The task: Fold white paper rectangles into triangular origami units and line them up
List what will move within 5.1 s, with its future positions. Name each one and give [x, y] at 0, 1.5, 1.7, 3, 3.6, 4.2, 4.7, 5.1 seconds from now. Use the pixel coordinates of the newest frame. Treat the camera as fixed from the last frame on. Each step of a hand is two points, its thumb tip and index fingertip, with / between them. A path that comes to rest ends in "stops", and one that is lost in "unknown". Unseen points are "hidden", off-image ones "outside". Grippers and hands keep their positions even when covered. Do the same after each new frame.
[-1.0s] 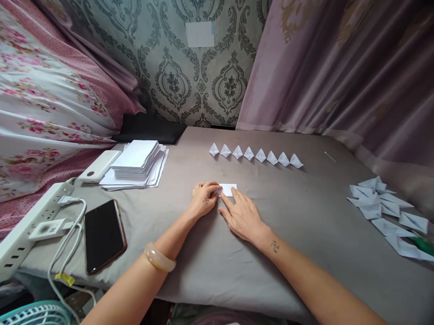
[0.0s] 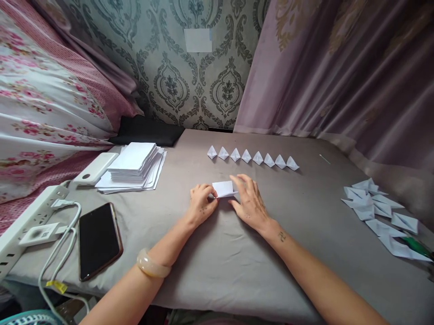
left hand: [215, 199]/[216, 198] [216, 194]/[218, 196] [217, 193]/[216, 196] [215, 192]/[213, 195] [215, 192]/[217, 192] [216, 192]/[213, 182] [212, 186]/[206, 177] [214, 202]/[213, 196]
right hand: [233, 198]/[232, 180] [230, 194]/[229, 198] [229, 194]/[228, 197] [229, 191]/[231, 195] [232, 193]/[234, 193] [219, 204]/[222, 193] [223, 201]/[223, 195] [223, 193]/[220, 193]

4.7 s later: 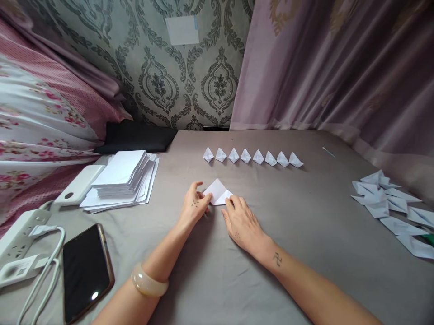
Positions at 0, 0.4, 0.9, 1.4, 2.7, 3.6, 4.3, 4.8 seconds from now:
folded white paper: [218, 192] [214, 201] [218, 200] [221, 198] [220, 198] [219, 198] stops
left hand: [211, 195]/[204, 185] [214, 215]/[213, 206] [207, 213]/[220, 209] [216, 208]/[219, 211] [217, 203]/[214, 205] [213, 199]/[210, 202] [210, 197]/[209, 197] [222, 233]/[221, 211]
right hand: [224, 211]/[223, 204] [223, 203]/[220, 202] [232, 215]/[218, 211] [235, 217]/[220, 216] [237, 215]/[219, 213] [234, 214]/[219, 216] [231, 215]/[218, 216] [227, 224]/[215, 212]

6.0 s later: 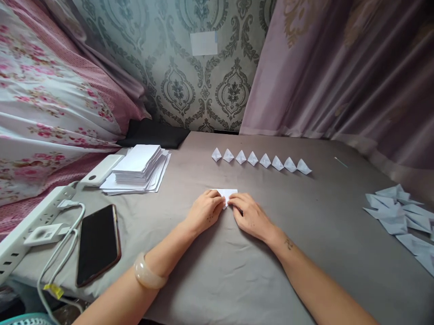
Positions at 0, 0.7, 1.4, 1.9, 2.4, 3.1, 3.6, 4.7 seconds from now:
left hand: [223, 202]/[227, 203] [219, 199]/[219, 188] [217, 195]/[219, 194] [214, 195]/[220, 198] [206, 204]/[212, 206] [215, 194]/[212, 190] [217, 192]/[214, 191] [216, 198]/[216, 201]
right hand: [236, 206]/[226, 205] [232, 196]/[230, 189] [230, 195]/[226, 192] [235, 197]/[225, 198] [238, 202]/[232, 204] [233, 195]/[236, 202] [235, 196]/[231, 186] [237, 199]/[236, 201]

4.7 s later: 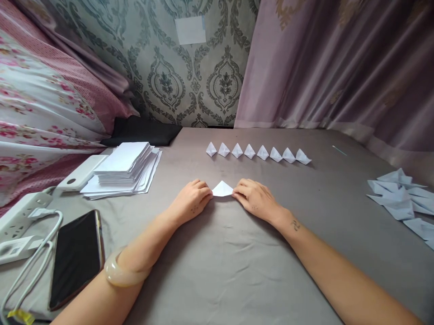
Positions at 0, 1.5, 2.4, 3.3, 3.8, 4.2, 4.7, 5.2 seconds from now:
folded white paper: [222, 190] [222, 189] [222, 187] [225, 188] [225, 176] [221, 190] [214, 190] [215, 190]
left hand: [212, 194]/[212, 198] [211, 191]/[206, 196] [215, 203]/[219, 205] [217, 195]/[218, 194] [216, 183]/[216, 189] [215, 182]/[221, 176] [209, 182]/[216, 178] [215, 185]/[215, 171]
right hand: [235, 194]/[234, 197] [235, 190]/[243, 198] [224, 203]/[220, 198] [245, 191]/[239, 194] [234, 179]/[233, 172] [226, 186]/[227, 185] [224, 191]/[211, 180] [222, 189]/[213, 172]

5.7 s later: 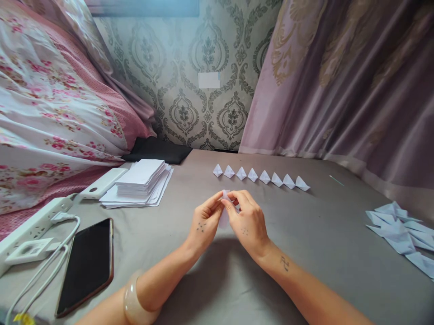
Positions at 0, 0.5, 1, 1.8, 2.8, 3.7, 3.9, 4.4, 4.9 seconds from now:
folded white paper: [224, 209] [224, 207] [225, 207] [223, 207] [223, 200] [223, 199] [223, 201] [222, 211] [223, 211]
left hand: [227, 204]/[227, 192] [224, 205]/[226, 193] [226, 206]/[229, 193] [224, 200]/[226, 197] [222, 200]/[224, 194] [216, 194]/[223, 195] [221, 199]/[224, 194] stops

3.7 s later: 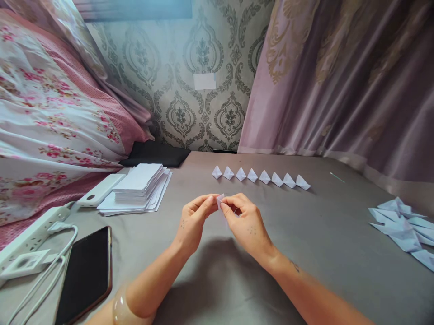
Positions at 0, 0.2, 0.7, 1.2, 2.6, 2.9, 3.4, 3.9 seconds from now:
folded white paper: [221, 203] [222, 205] [221, 216] [222, 216] [219, 222] [217, 223] [218, 228] [230, 214]
left hand: [214, 198]/[221, 199] [219, 203]/[223, 197] [218, 201]/[220, 202] [219, 201]/[220, 201] [217, 200]/[218, 203] [217, 202]/[216, 204] [221, 204]/[222, 210] [227, 216]/[232, 213]
right hand: [223, 204]/[218, 205] [225, 201]/[219, 204] [224, 204]/[222, 210] [221, 204]/[222, 196] [226, 207]/[214, 201] [217, 205]/[216, 209] [220, 210]/[220, 214] [225, 209]/[228, 212]

